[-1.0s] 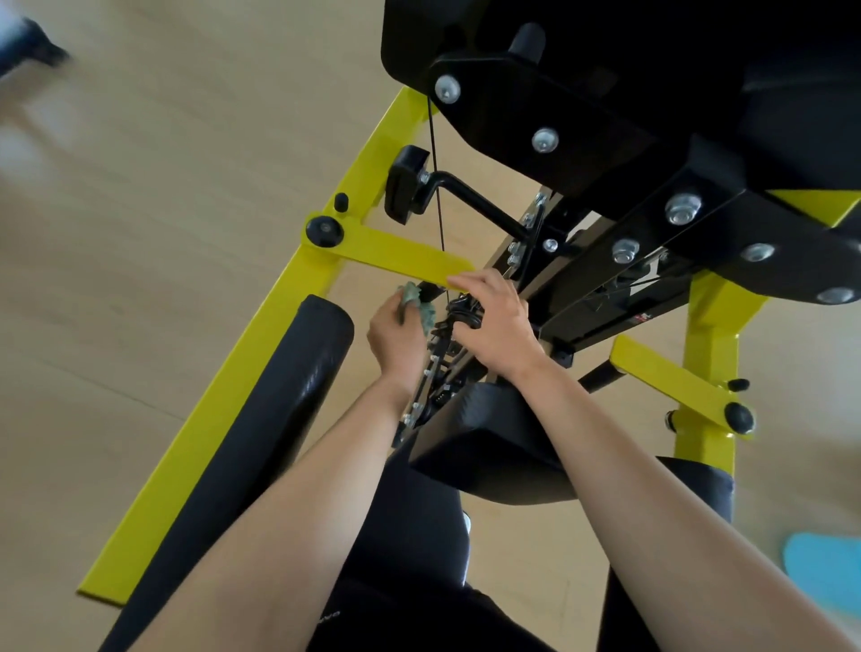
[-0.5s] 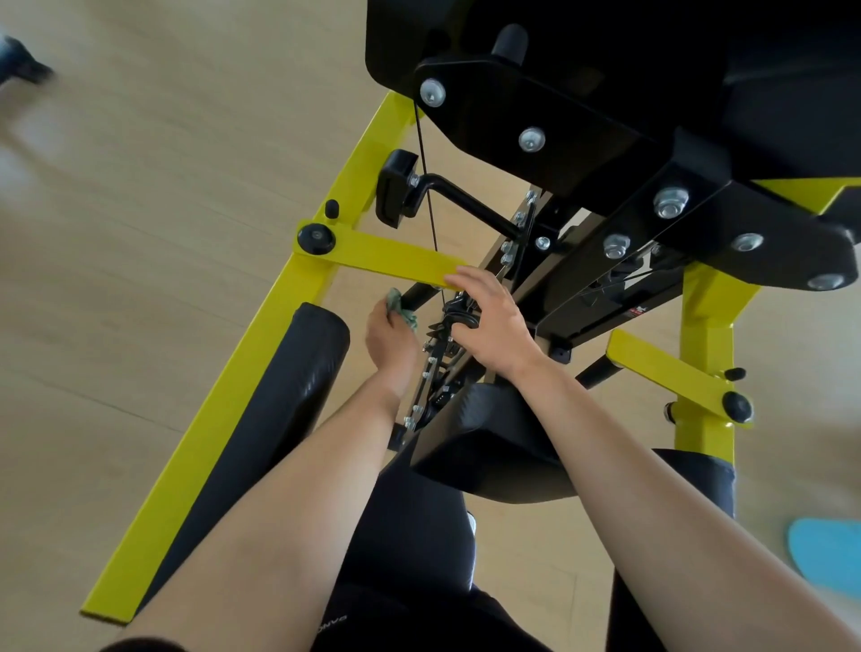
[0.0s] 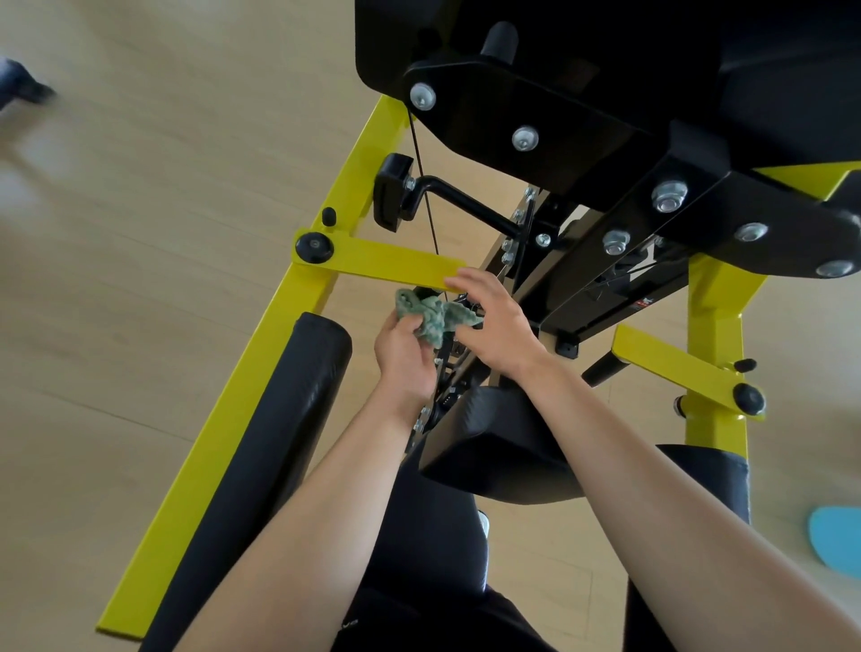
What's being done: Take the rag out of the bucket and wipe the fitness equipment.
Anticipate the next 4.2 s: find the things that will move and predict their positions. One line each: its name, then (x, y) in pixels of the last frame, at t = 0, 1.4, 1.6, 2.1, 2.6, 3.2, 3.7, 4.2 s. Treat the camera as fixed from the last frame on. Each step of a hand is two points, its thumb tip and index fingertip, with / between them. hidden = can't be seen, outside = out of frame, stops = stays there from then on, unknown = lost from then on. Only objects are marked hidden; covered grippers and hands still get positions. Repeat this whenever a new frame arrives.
green striped rag: (435, 315) (412, 308) (410, 320) (434, 305) (423, 320) (431, 318) (422, 317) (404, 349)
left hand: (416, 323)/(413, 305) (405, 301)/(423, 297) (402, 324)/(402, 301) (420, 314)/(437, 304) (404, 329)/(415, 318) (418, 300)/(417, 290) (421, 313)/(408, 289) (397, 344)/(393, 318)

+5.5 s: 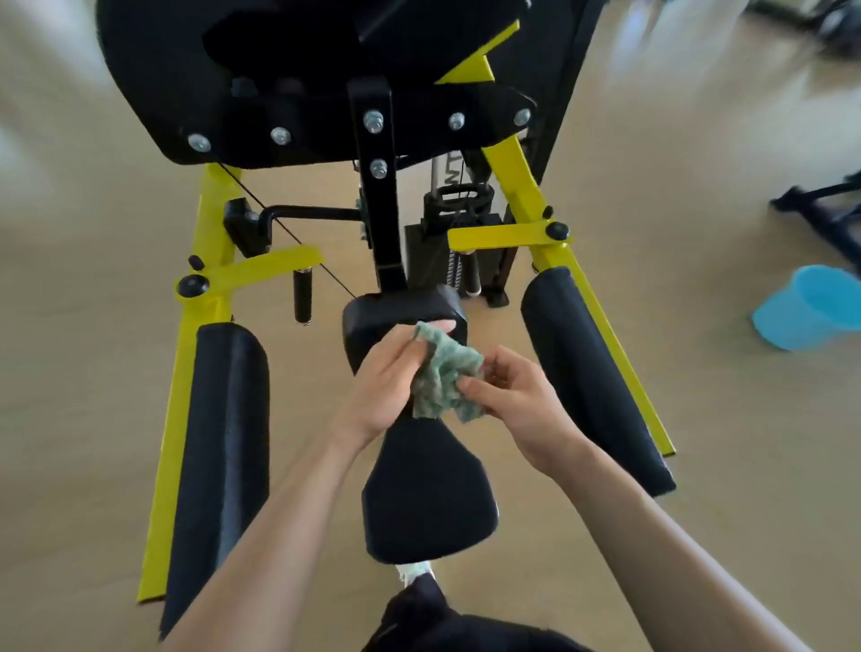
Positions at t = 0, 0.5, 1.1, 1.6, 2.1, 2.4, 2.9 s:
green striped rag: (444, 372) (788, 549) outside outside outside outside outside
left hand: (426, 329)/(451, 328) (788, 471)/(796, 491) outside outside outside outside outside
right hand: (458, 383)/(466, 382) outside/(824, 529) outside outside outside outside outside

